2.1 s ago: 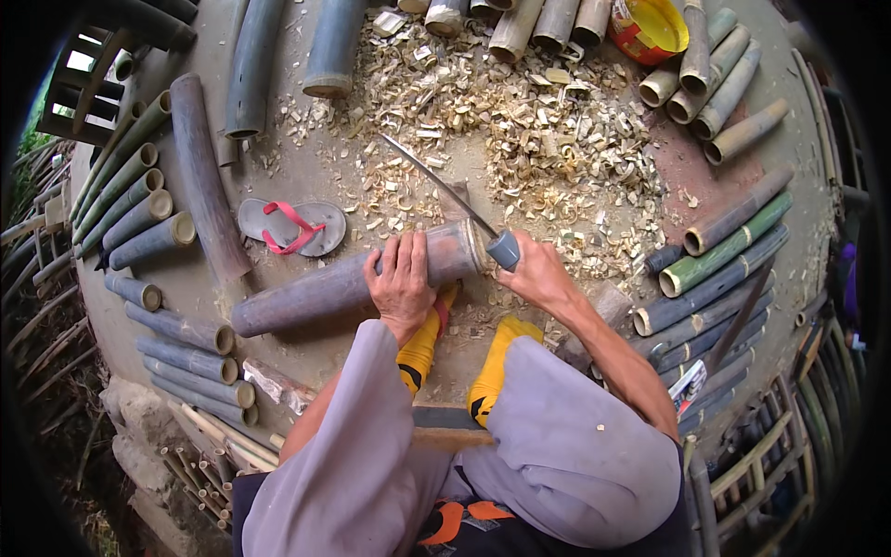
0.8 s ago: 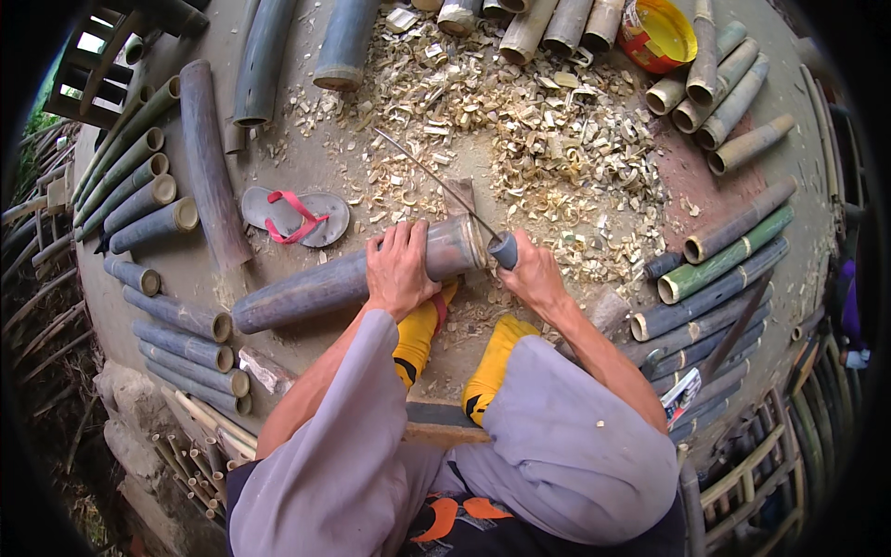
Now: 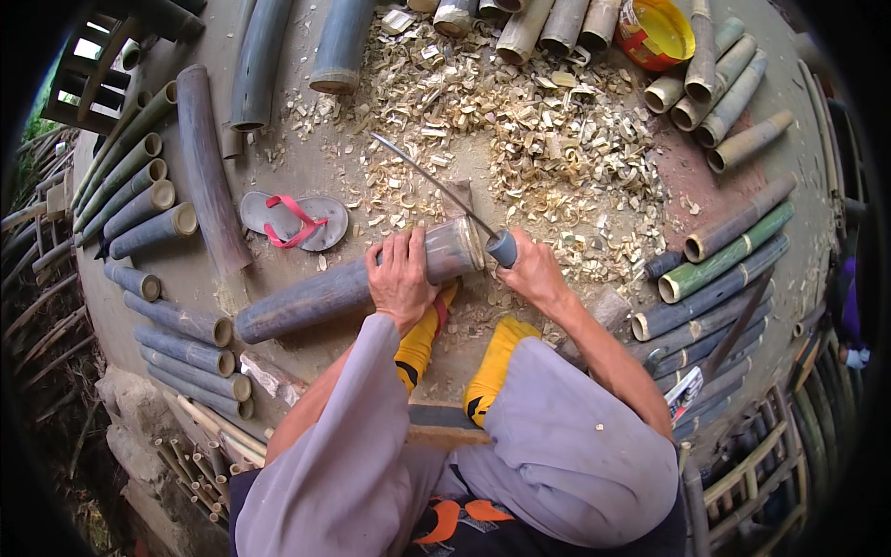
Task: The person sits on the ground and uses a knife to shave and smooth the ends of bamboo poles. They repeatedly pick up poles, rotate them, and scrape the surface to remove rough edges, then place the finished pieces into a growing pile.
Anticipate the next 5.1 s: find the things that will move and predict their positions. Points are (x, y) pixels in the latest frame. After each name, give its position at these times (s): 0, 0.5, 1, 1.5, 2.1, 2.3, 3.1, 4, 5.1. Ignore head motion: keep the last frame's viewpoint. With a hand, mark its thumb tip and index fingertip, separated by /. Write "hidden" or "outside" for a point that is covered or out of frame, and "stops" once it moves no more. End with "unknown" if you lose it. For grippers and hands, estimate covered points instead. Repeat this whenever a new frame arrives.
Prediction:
long knife with blue-grey handle: (452, 196) (456, 198) (460, 191) (458, 169) (513, 142) (455, 198) (450, 199) (482, 230) (480, 150)
purplish-brown bamboo pole: (359, 285) (360, 287) (358, 284) (364, 289) (349, 268) (346, 268) (344, 270) (355, 271) (351, 272)
left hand: (428, 276)/(421, 228) (429, 281)/(419, 234) (414, 293)/(414, 231) (425, 286)/(414, 232) (403, 268)/(411, 222) (402, 269)/(407, 222) (399, 267)/(406, 226) (414, 266)/(416, 226) (408, 268)/(410, 225)

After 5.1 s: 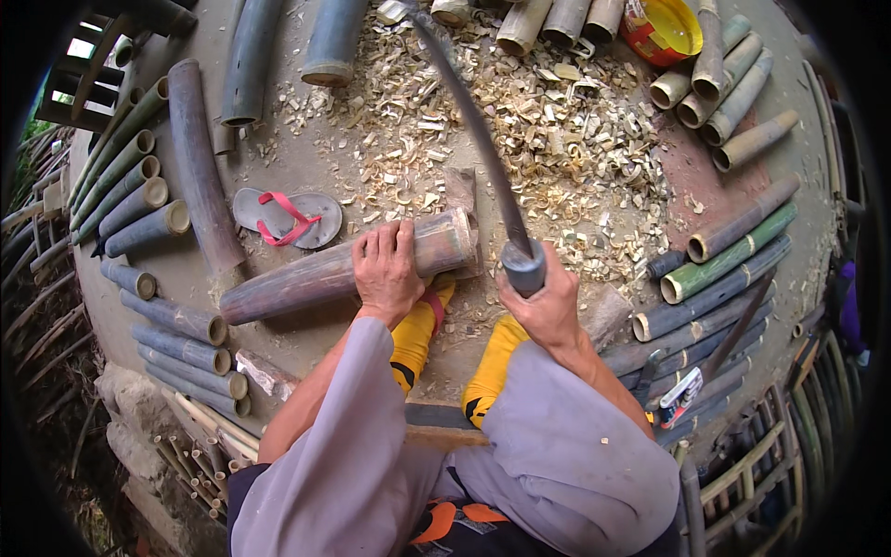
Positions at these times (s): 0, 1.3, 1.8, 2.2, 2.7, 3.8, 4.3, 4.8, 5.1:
long knife with blue-grey handle: (484, 146) (492, 135) (533, 147) (536, 149) (479, 197) (533, 153) (590, 197) (596, 196) (585, 200)
purplish-brown bamboo pole: (348, 270) (347, 272) (356, 268) (353, 267) (354, 266) (357, 273) (346, 271) (288, 137) (287, 56)
left hand: (407, 266)/(410, 222) (413, 285)/(408, 229) (428, 278)/(427, 220) (425, 277)/(424, 218) (423, 267)/(422, 216) (420, 266)/(423, 221) (331, 310)/(312, 257) (283, 141)/(257, 122) (278, 166)/(269, 145)
right hand: (503, 278)/(518, 254) (497, 283)/(510, 255) (506, 281)/(522, 258) (506, 284)/(523, 261) (513, 278)/(521, 259) (511, 279)/(520, 265) (548, 279)/(564, 269) (555, 277)/(569, 268) (567, 266)/(586, 262)

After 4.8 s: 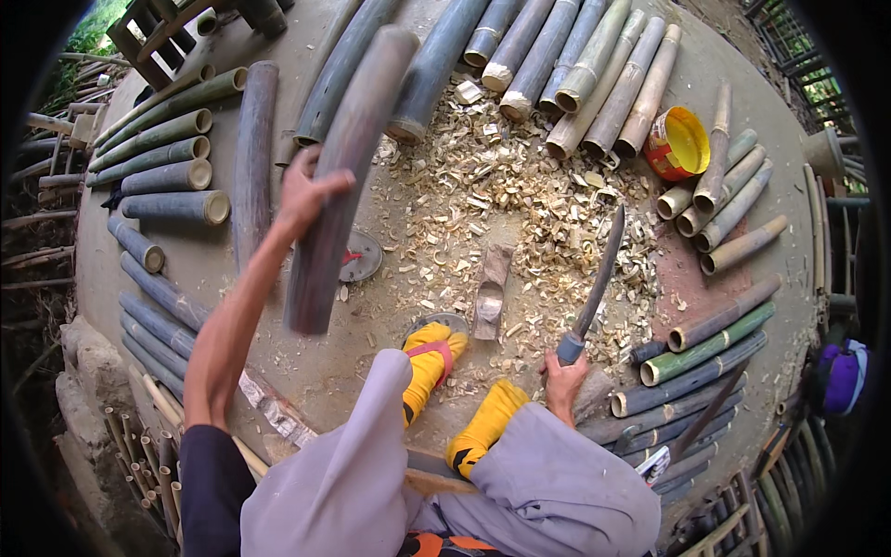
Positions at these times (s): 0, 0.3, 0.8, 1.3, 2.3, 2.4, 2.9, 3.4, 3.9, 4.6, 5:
long knife with blue-grey handle: (600, 283) (590, 284) (579, 272) (570, 291) stops
purplish-brown bamboo pole: (343, 174) (366, 99) stops
grey-green bamboo pole with a notch: (153, 345) (153, 345) (153, 345) (153, 345) (169, 362) (168, 362) (238, 365) (270, 340) (297, 331) (336, 181) (268, 237)
left hand: (351, 177)/(324, 150) (336, 197)/(331, 175) (337, 326)/(332, 311) (277, 357)/(265, 347) (227, 361)/(212, 379) (225, 363)/(219, 374) (357, 376)/(372, 369) (311, 346)/(302, 304) (308, 358)/(310, 303) (337, 235)/(306, 188) (281, 254)/(245, 218)
right hand: (548, 351)/(561, 345) (560, 343)/(576, 341) (569, 330)/(593, 322) (731, 334)/(740, 313) (691, 372)/(696, 353) (690, 373)/(696, 354) (685, 374)/(691, 355) (682, 379)/(690, 357) (626, 370)/(630, 349) (554, 406)/(559, 388) (542, 403)/(545, 385)

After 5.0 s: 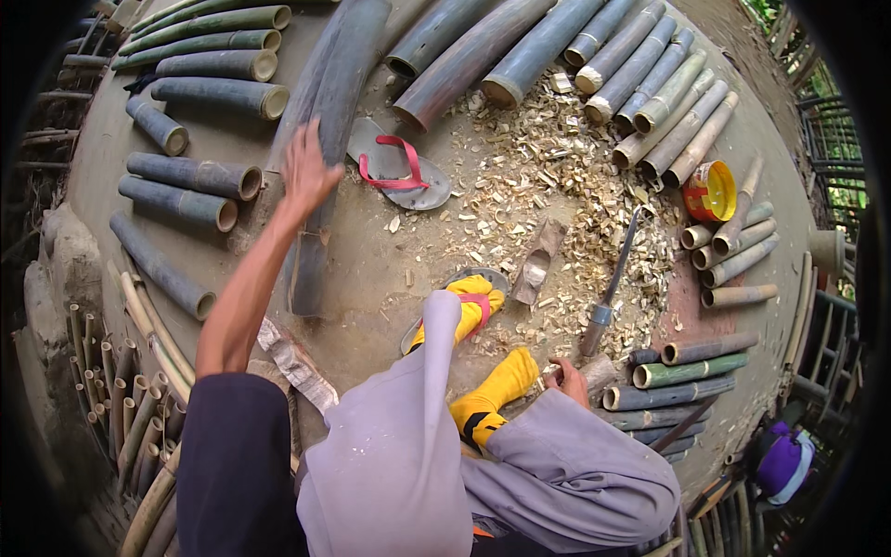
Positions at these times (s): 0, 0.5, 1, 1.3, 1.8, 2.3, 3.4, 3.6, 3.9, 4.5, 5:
grey-green bamboo pole with a notch: (326, 146) (332, 153) (335, 69) stops
blue-grey bamboo pole: (219, 93) (219, 93) (219, 93) (219, 93) (185, 129) (180, 146) (195, 143) (194, 146) (197, 148) (194, 162) (198, 169)
left hand: (334, 168)/(309, 119) (329, 269)/(325, 251) (284, 116)/(264, 107) (290, 107)/(275, 80) (248, 154)/(246, 137) (227, 185)/(219, 168) (258, 146)/(236, 172) (257, 144)/(236, 173) (254, 152)/(235, 180) (255, 197)/(232, 218) (243, 189)/(215, 204)
right hand: (548, 379)/(553, 363) (542, 381)/(550, 365) (554, 384)/(559, 369) (562, 388)/(568, 375) (562, 381)/(569, 368) (569, 378)/(574, 365) (583, 352)/(584, 342) (584, 350)/(585, 340) (585, 348)/(586, 338) stops

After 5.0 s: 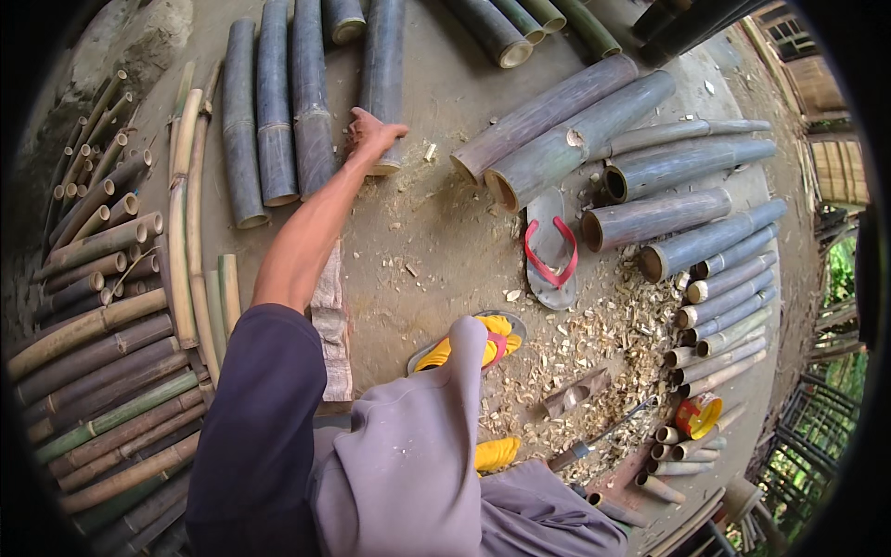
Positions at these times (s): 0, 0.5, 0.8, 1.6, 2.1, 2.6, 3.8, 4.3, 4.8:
blue-grey bamboo pole: (383, 78) (378, 75) (367, 66) (361, 62) (364, 67) (359, 75) (373, 130) (368, 134) (376, 144)
dark grey bamboo pole: (490, 26) (490, 26) (490, 26) (424, 36) (400, 85) (415, 127) (425, 154) stops
left hand: (399, 133)/(355, 116) (388, 124)/(345, 109) (382, 126)/(340, 113) (385, 120)/(343, 114) (386, 105)/(348, 107) (384, 106)/(344, 109) (411, 205)/(361, 190) (393, 230)/(347, 206) (407, 261)/(368, 249)
right hand: (545, 461)/(549, 455) (700, 408)/(701, 405) (580, 160)/(584, 143) (423, 115)/(467, 74) (392, 209)/(443, 165) (421, 264)/(465, 239) (425, 296)/(470, 272) stops

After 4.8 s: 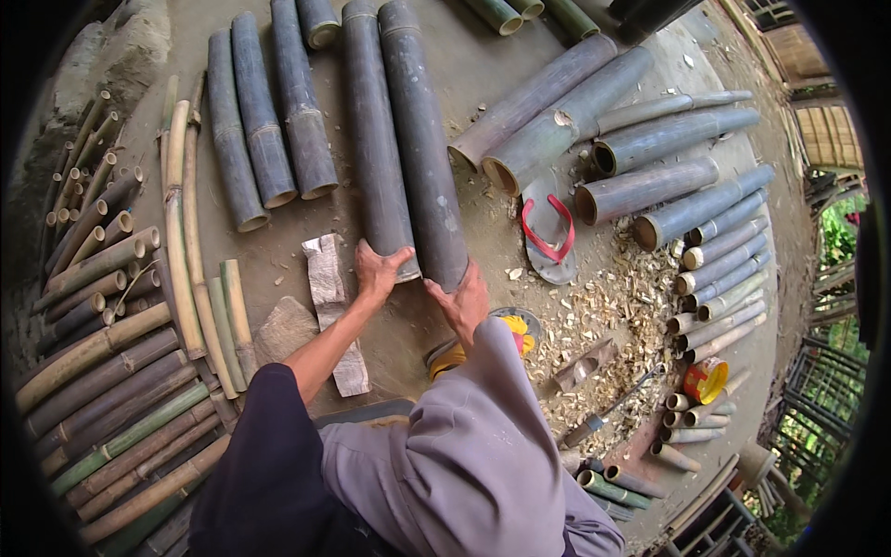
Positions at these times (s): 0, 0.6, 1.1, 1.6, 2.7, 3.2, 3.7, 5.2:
blue-grey bamboo pole: (374, 139) (378, 137) (368, 143) (366, 146) (370, 148) (372, 147) (377, 147) (409, 124)
dark grey bamboo pole: (423, 145) (427, 146) (422, 148) (422, 149) (422, 152) (424, 153) (428, 155) (614, 178)
left hand: (411, 251)/(371, 243) (419, 256)/(371, 247) (378, 262)/(385, 254) (376, 262)/(385, 255) (376, 261)/(383, 255) (377, 260)/(385, 255) (400, 255)/(389, 246) (538, 308)/(540, 262)
right hand: (429, 287)/(470, 258) (428, 287)/(469, 257) (428, 287)/(469, 257) (429, 287)/(471, 257) (427, 288)/(469, 259) (429, 288)/(471, 257) (429, 288)/(471, 257) (545, 261)/(574, 227)

